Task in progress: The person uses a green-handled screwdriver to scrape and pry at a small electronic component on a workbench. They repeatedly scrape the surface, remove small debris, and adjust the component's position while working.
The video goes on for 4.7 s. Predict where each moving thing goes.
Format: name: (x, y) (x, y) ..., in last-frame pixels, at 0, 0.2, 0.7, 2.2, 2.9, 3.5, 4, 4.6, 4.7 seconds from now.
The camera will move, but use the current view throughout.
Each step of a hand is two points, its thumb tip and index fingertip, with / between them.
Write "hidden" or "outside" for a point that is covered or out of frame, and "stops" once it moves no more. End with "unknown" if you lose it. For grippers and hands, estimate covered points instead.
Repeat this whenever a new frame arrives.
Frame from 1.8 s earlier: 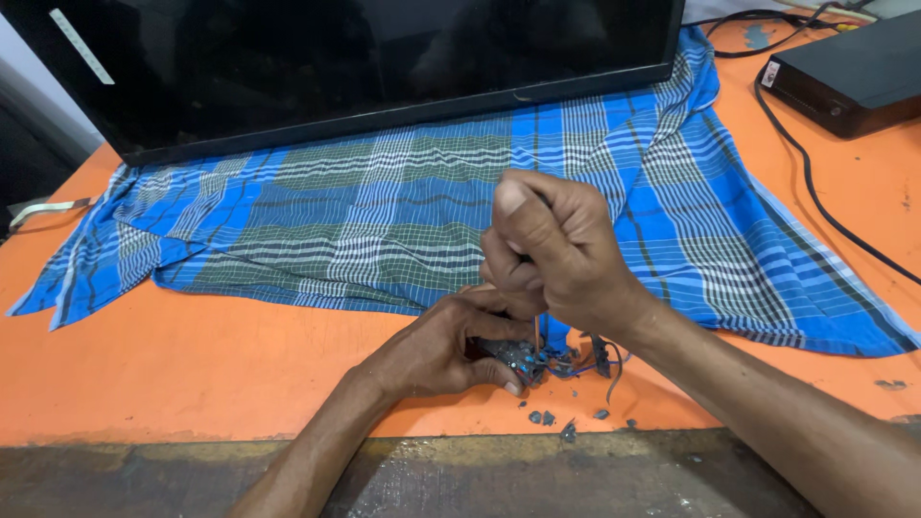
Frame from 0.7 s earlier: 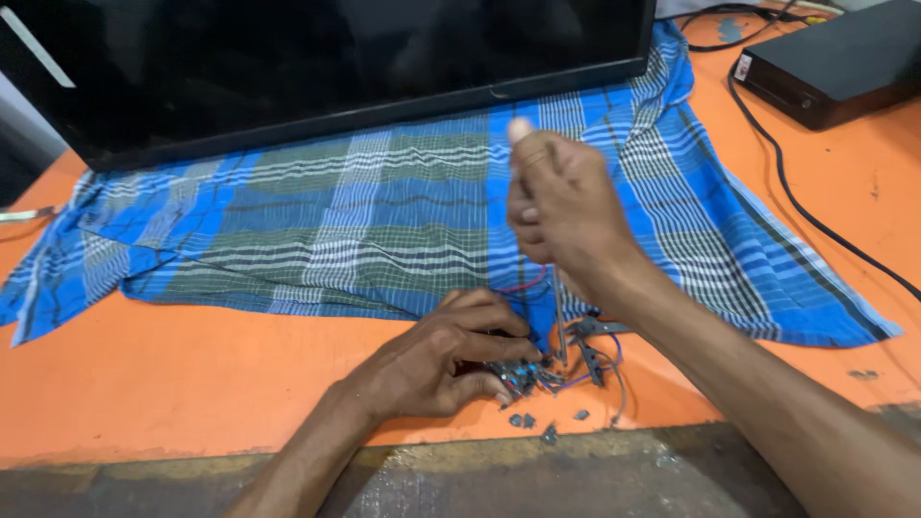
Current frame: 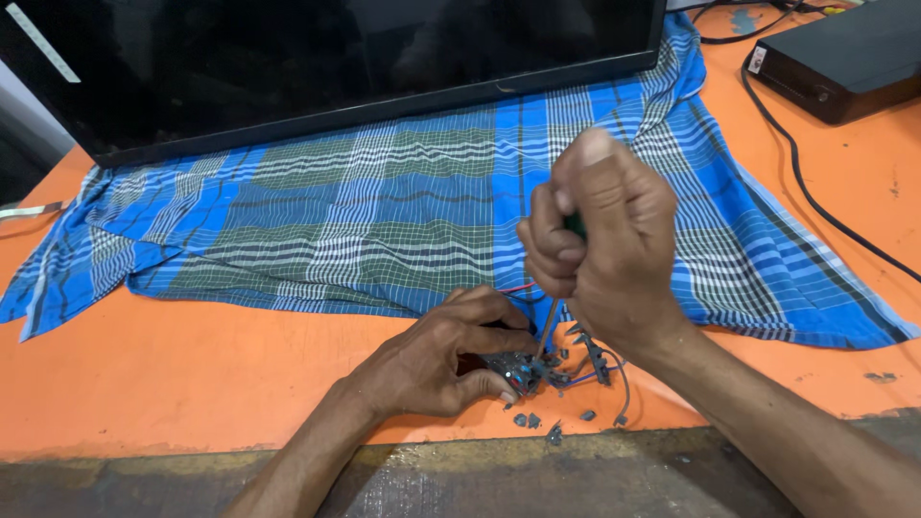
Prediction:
green-handled screwdriver: (573, 233) (562, 252) (582, 235) (599, 272) (502, 275) (525, 267) (497, 291) (508, 231) (509, 230)
small dark electronic component with wires: (512, 370) (513, 368) (504, 369) (496, 358) stops
left hand: (515, 411)/(540, 352) (514, 410)/(539, 353) (506, 414)/(529, 359) (506, 414)/(525, 337) (505, 417)/(520, 353) stops
right hand: (585, 151)/(563, 212) (538, 167)/(544, 231) (618, 151)/(584, 213) (636, 202)/(620, 233) (518, 192)/(480, 213) (556, 178)/(514, 223) (510, 218)/(496, 250) (533, 137)/(492, 191) (532, 134)/(490, 190)

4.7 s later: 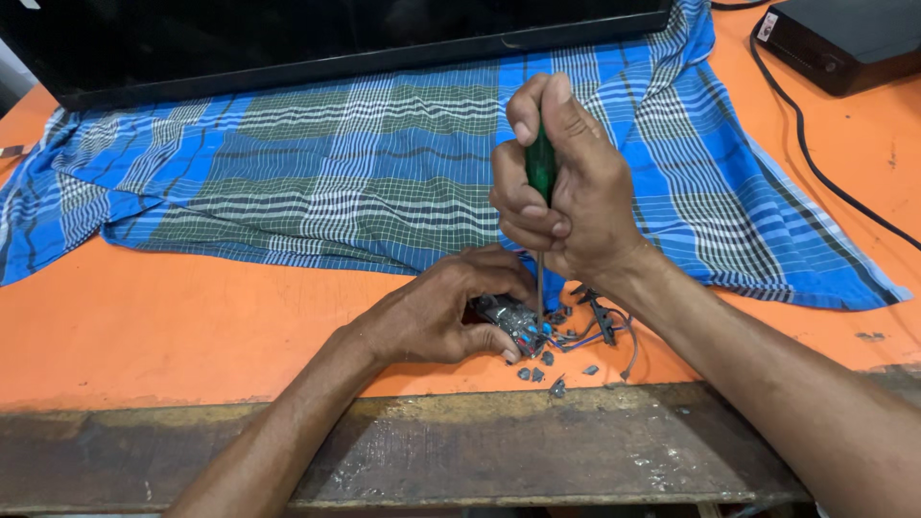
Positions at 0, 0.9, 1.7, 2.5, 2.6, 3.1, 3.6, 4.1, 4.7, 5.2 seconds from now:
green-handled screwdriver: (541, 180) (523, 192) (615, 204) (586, 231) (583, 234) (515, 205) (525, 182) (600, 173) (584, 186) (556, 222)
left hand: (519, 372)/(534, 313) (513, 356)/(536, 298) (511, 355)/(541, 305) (517, 366)/(541, 311) (519, 368)/(541, 312) (517, 373)/(530, 307) (517, 375)/(540, 309) (512, 370)/(542, 315) (519, 374)/(541, 316) (515, 362)/(539, 315)
right hand: (572, 77)/(524, 137) (544, 101)/(490, 143) (674, 134)/(600, 157) (629, 157)/(595, 212) (621, 157)/(588, 212) (519, 116)/(497, 174) (523, 86)/(494, 142) (653, 69)/(595, 130) (624, 88)/(577, 147) (582, 137)/(545, 185)

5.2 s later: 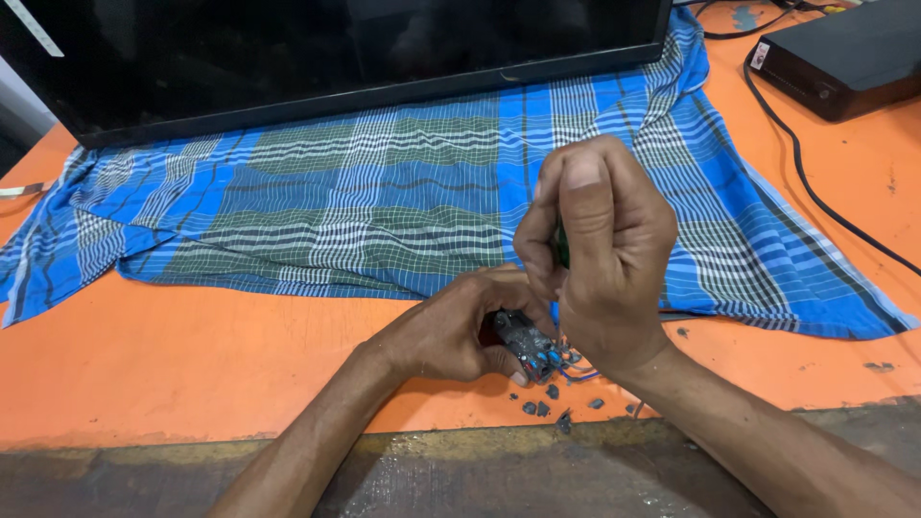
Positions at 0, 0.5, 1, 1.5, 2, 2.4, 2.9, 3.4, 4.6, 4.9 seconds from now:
green-handled screwdriver: (561, 248) (520, 270) (561, 276) (616, 233) (628, 239) (621, 305) (605, 217) (621, 277) (585, 219) (664, 201)
left hand: (523, 385)/(546, 337) (520, 366)/(520, 347) (540, 379)/(562, 330) (537, 400)/(560, 343) (527, 395)/(559, 344) (530, 390)/(561, 331) (529, 395)/(545, 358) (531, 391)/(548, 367) (525, 376)/(522, 359) (528, 375)/(520, 359)
right hand: (585, 164)/(549, 211) (509, 269)/(482, 267) (556, 192)/(535, 236) (659, 145)/(615, 212) (645, 193)/(640, 264) (635, 254)/(630, 318) (609, 128)/(606, 185) (629, 207)/(611, 272) (597, 138)/(581, 183) (712, 110)/(667, 170)

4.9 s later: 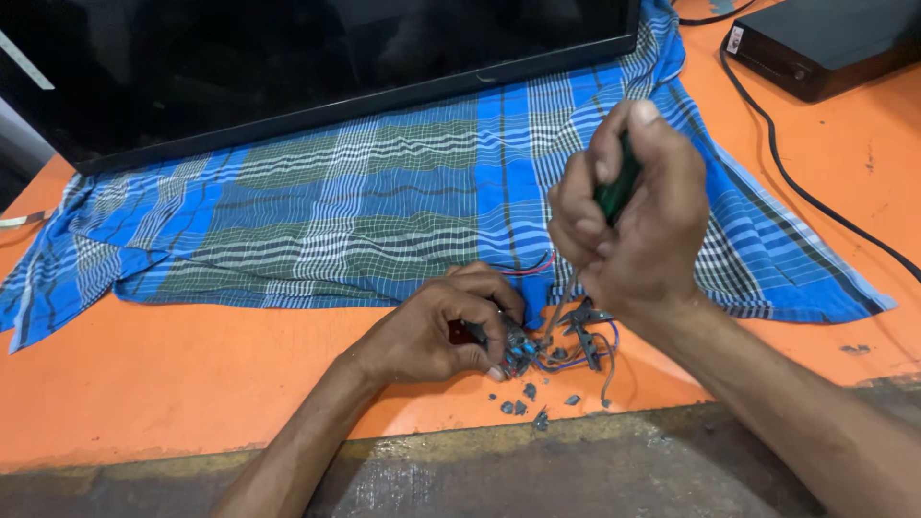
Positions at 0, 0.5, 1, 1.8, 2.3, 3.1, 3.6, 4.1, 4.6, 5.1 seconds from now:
green-handled screwdriver: (612, 201) (585, 273) (553, 304) (523, 332) (550, 223) (518, 321) (522, 223) (554, 217) (568, 159) (603, 181)
left hand: (503, 378)/(494, 363) (504, 384)/(511, 339) (502, 371)/(510, 327) (506, 384)/(517, 333) (499, 393)/(529, 341) (510, 379)/(528, 332) (502, 393)/(523, 337) (507, 391)/(529, 337) (507, 364)/(521, 321) (514, 370)/(520, 300)
right hand: (650, 108)/(613, 170) (615, 195)/(584, 264) (480, 209)/(491, 274) (435, 172)/(444, 223) (564, 128)/(538, 195) (460, 168)/(467, 230) (533, 136)/(513, 194) (578, 129)/(547, 186) (500, 155)/(529, 185) (637, 64)/(620, 162)

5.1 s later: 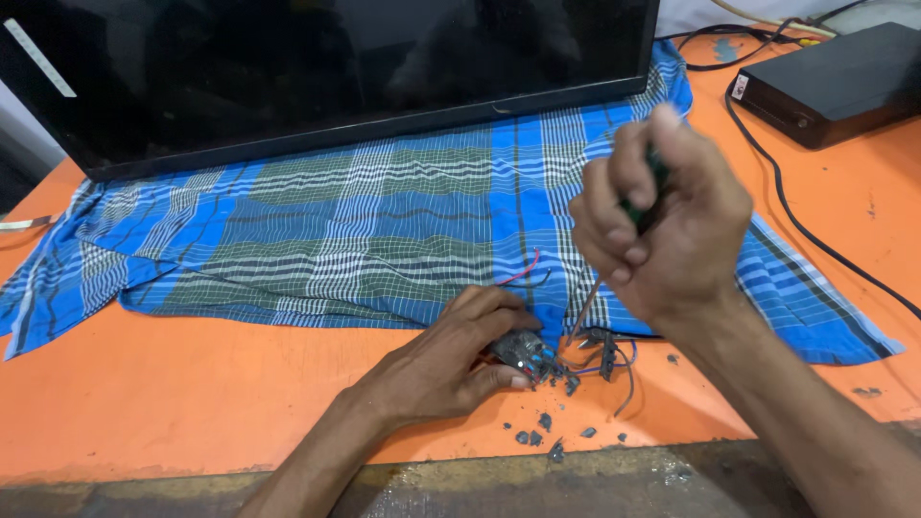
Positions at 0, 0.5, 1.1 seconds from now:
green-handled screwdriver: (635, 216) (639, 266) hidden
small dark electronic component with wires: (522, 353) (505, 360) (489, 361)
left hand: (531, 396)/(538, 326) (526, 398)/(524, 346) (519, 394)/(522, 344)
right hand: (674, 108)/(652, 199) (661, 220)/(666, 309) (550, 414)/(603, 422)

